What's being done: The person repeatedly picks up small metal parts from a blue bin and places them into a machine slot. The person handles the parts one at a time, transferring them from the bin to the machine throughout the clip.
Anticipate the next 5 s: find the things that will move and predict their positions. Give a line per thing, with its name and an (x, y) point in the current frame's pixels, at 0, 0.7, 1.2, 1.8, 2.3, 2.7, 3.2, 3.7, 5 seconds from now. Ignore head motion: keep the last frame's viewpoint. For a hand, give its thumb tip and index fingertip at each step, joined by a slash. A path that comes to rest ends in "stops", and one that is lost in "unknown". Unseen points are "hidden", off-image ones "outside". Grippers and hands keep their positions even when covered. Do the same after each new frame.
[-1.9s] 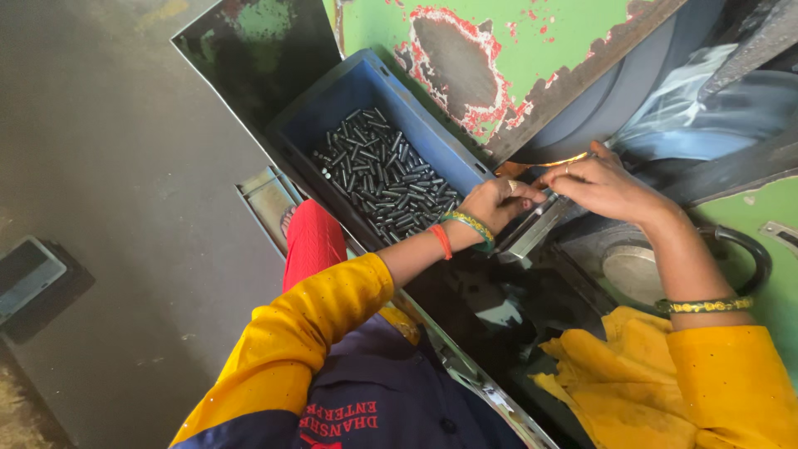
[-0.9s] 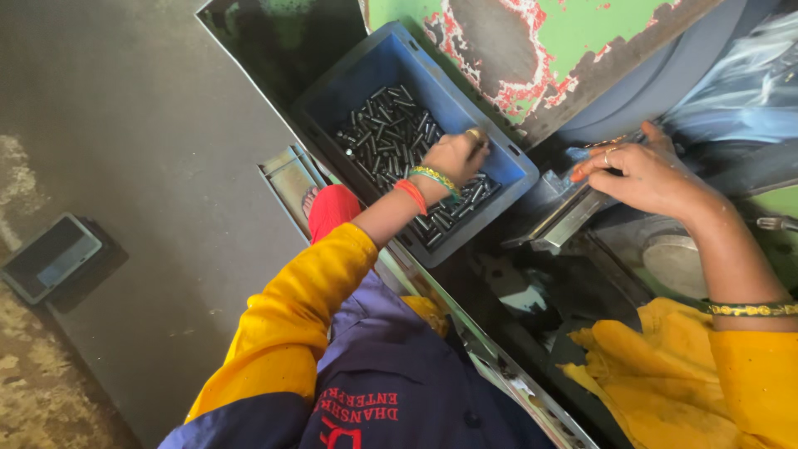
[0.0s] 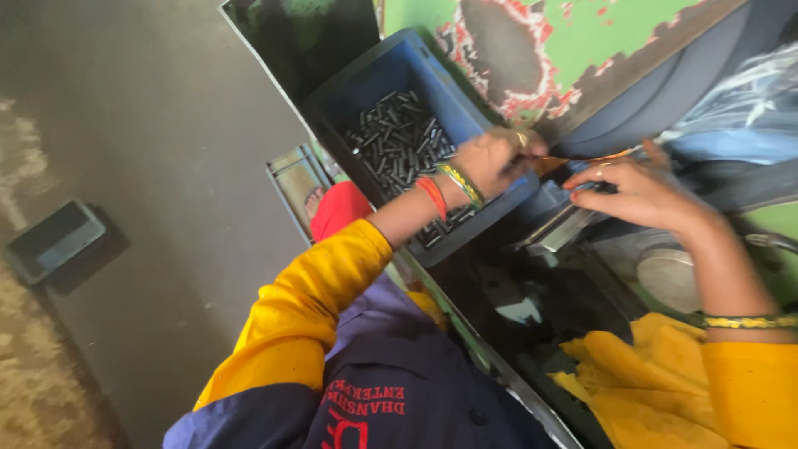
small metal pin: hidden (453, 154) (588, 200) hidden hidden hidden hidden hidden hidden
small metal pin: hidden hidden hidden hidden hidden (466, 181) (580, 203) hidden hidden
left hand: (520, 169)/(529, 157) (443, 181)/(446, 171) (578, 208)/(578, 195) (553, 187)/(568, 178) (427, 195)/(429, 192) (463, 199)/(463, 187) (561, 209)/(574, 200) (441, 189)/(446, 182) (544, 193)/(570, 177)
right hand: (577, 200)/(570, 190) (594, 186)/(580, 187) (600, 176)/(582, 174) (583, 205)/(576, 187) (589, 192)/(573, 188) (593, 186)/(575, 186) (593, 178)/(576, 179) (588, 192)/(573, 188) (570, 199)/(566, 181)

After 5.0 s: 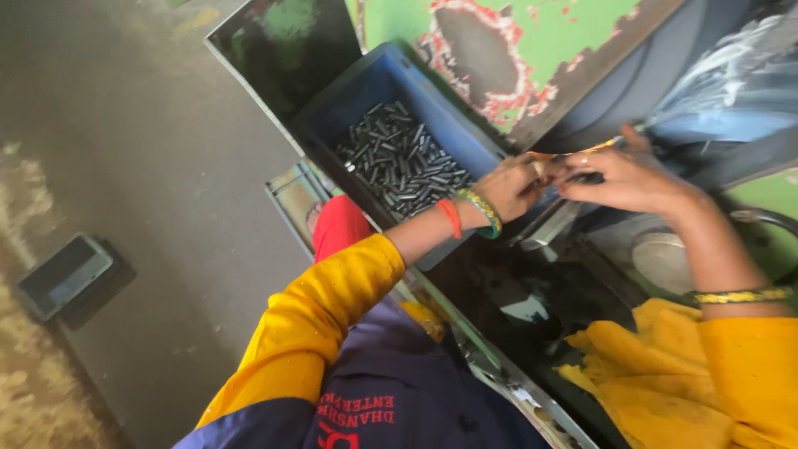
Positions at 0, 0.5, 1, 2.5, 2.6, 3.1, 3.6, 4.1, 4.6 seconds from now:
left hand: (537, 190)/(561, 172) (412, 217)/(425, 203) (486, 187)/(486, 170) (420, 214)/(434, 199) (436, 202)/(443, 188) (559, 203)/(563, 195) (459, 170)/(477, 155) (398, 200)/(407, 184) (444, 217)/(449, 203)
right hand: (564, 194)/(560, 176) (573, 183)/(560, 179) (580, 177)/(567, 169) (576, 177)/(564, 168) (581, 177)/(567, 169) (583, 170)/(565, 166) (573, 186)/(557, 175) (575, 181)/(564, 183) (585, 177)/(569, 172)

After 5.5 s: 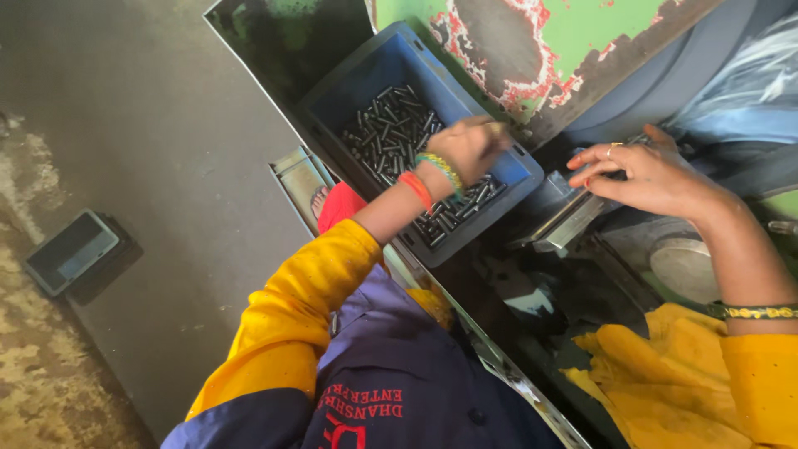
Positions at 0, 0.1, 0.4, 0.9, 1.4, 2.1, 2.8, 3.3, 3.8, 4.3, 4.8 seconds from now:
small metal pin: hidden hidden hidden (465, 152) (575, 197) hidden hidden hidden hidden hidden hidden
small metal pin: hidden hidden hidden hidden hidden hidden hidden (567, 192) (584, 190) hidden hidden
left hand: (496, 151)/(501, 143) (449, 159)/(459, 150) (439, 172)/(441, 169) (467, 162)/(469, 156) (569, 204)/(562, 197) (449, 192)/(457, 182) (445, 198)/(448, 194) (559, 197)/(560, 181) (571, 200)/(589, 175) (505, 156)/(507, 146) (442, 197)/(446, 191)
right hand: (589, 184)/(572, 172) (589, 184)/(574, 182) (594, 181)/(579, 185) (599, 173)/(584, 164) (601, 172)/(586, 164) (582, 184)/(577, 187) (599, 169)/(582, 170) (600, 162)/(581, 158) (596, 157)/(577, 156) (586, 184)/(570, 167) (590, 178)/(575, 163)

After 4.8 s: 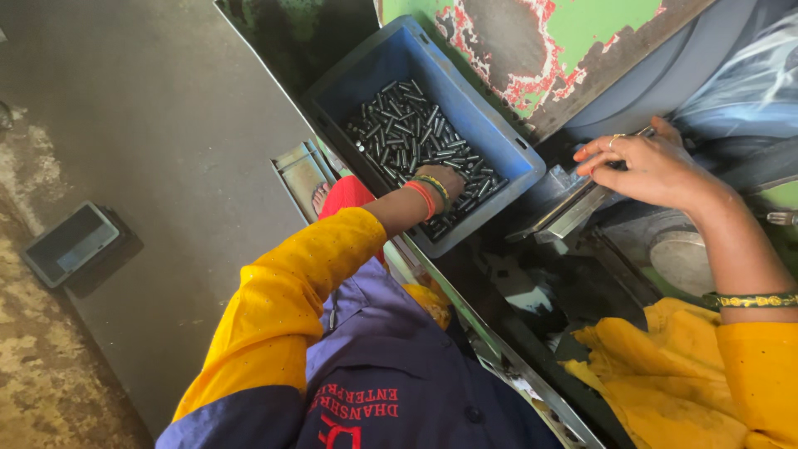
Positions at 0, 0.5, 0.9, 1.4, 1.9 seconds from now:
left hand: (447, 191)/(450, 186) (448, 189)/(450, 190) (452, 189)/(458, 186) (573, 191)/(577, 183) (466, 176)/(476, 166)
right hand: (596, 173)/(581, 159) (598, 166)/(585, 155) (603, 165)/(587, 156) (607, 160)/(590, 157) (595, 177)/(579, 161)

